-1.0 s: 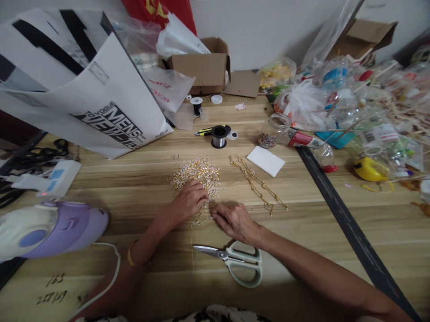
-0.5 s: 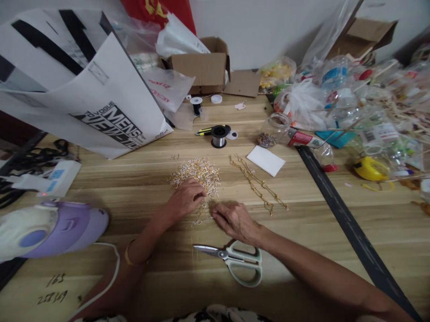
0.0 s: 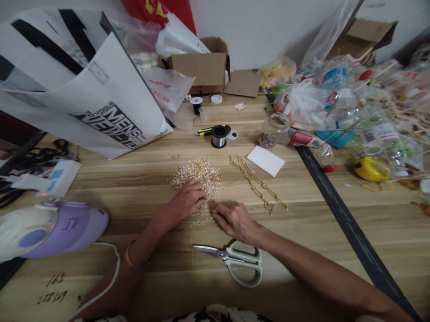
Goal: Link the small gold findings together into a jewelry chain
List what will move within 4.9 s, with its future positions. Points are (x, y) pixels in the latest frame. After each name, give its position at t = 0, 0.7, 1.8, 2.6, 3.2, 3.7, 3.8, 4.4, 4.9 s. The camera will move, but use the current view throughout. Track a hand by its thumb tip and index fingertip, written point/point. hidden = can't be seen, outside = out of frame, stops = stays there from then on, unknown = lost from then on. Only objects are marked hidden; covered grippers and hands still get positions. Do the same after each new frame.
small gold finding: hidden (203, 198) (209, 194) (210, 202) (214, 206) (213, 204) (213, 204) (214, 209) (214, 208)
left hand: (206, 199)/(204, 204) (200, 198)/(202, 202) (209, 197)/(210, 193) (211, 200)/(214, 198) (215, 207)/(219, 198) (214, 205)/(220, 199) (214, 206)/(219, 202) (211, 210)/(212, 211) (212, 210)/(212, 211)

